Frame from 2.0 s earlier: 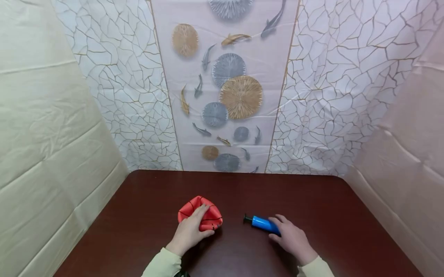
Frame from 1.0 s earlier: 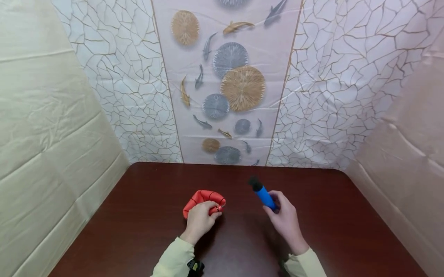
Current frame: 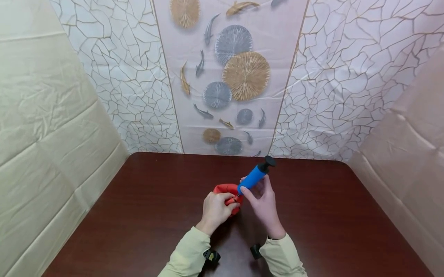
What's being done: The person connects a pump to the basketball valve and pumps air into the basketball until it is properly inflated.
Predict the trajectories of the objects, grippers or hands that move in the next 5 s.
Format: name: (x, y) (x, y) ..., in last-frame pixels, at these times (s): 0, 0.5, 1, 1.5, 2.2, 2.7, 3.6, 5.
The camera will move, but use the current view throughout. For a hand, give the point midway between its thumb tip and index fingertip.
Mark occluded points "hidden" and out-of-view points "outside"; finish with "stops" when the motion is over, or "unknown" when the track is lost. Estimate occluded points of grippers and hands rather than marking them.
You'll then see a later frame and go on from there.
deflated red basketball: (228, 196) (229, 196) (225, 195) (224, 194) (225, 194) (224, 195) (222, 193) (221, 191)
blue hand pump with black plunger: (253, 178) (249, 179) (248, 181) (240, 181) (245, 180) (243, 180) (244, 182) (238, 185)
left hand: (242, 199) (243, 202) (246, 205) (243, 203) (246, 203) (246, 202) (243, 202) (234, 195)
right hand: (250, 178) (247, 181) (246, 185) (239, 184) (244, 185) (243, 186) (243, 187) (236, 187)

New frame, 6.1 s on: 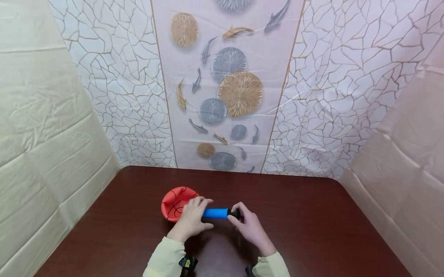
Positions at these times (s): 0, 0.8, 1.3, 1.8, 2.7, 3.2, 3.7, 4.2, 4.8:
left hand: (218, 212) (227, 209) (231, 216) (223, 211) (228, 220) (225, 216) (228, 219) (225, 219) (221, 215)
right hand: (233, 213) (260, 209) (235, 217) (258, 217) (241, 225) (262, 218) (233, 215) (236, 225) (256, 222)

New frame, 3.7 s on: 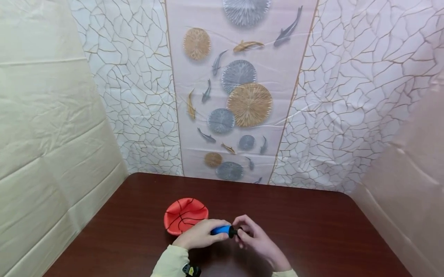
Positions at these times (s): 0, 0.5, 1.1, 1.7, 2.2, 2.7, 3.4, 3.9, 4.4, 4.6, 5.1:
right hand: (240, 226) (243, 236) (264, 234) (236, 236) (259, 235) (258, 222) (238, 233) (266, 236) (251, 224) (239, 228) (245, 231)

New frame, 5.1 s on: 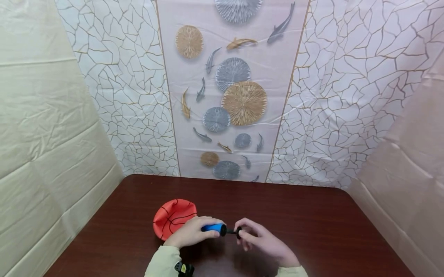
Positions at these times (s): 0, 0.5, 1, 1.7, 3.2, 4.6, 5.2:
blue hand pump with black plunger: (214, 229) (213, 227) (218, 230) (213, 226) (210, 217) (208, 221) (212, 226)
left hand: (226, 227) (226, 224) (232, 228) (226, 224) (222, 216) (221, 220) (223, 222)
right hand: (242, 231) (261, 225) (234, 226) (263, 226) (256, 214) (254, 225) (255, 225)

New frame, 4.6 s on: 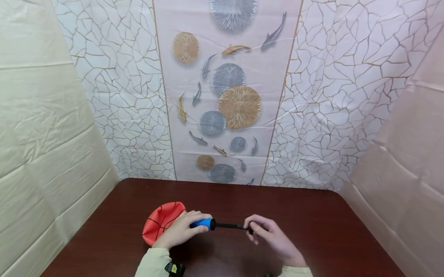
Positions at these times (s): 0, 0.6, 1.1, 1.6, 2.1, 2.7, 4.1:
right hand: (249, 226) (250, 226) (226, 224) (249, 219) (244, 221) (244, 218) (252, 220)

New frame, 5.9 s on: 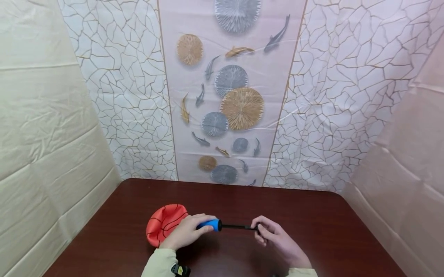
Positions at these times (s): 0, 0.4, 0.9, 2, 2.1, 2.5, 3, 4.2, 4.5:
deflated red basketball: (166, 224) (175, 225) (175, 221) (173, 221) (174, 221) (171, 219) (174, 219) (174, 221) (179, 223)
blue hand pump with black plunger: (210, 225) (218, 228) (217, 225) (216, 225) (215, 225) (211, 219) (214, 221) (214, 221) (219, 227)
left hand: (221, 222) (229, 226) (229, 225) (230, 224) (229, 224) (226, 217) (229, 220) (228, 218) (233, 223)
right hand: (258, 225) (238, 225) (244, 226) (231, 226) (233, 227) (255, 220) (245, 218) (255, 218) (237, 222)

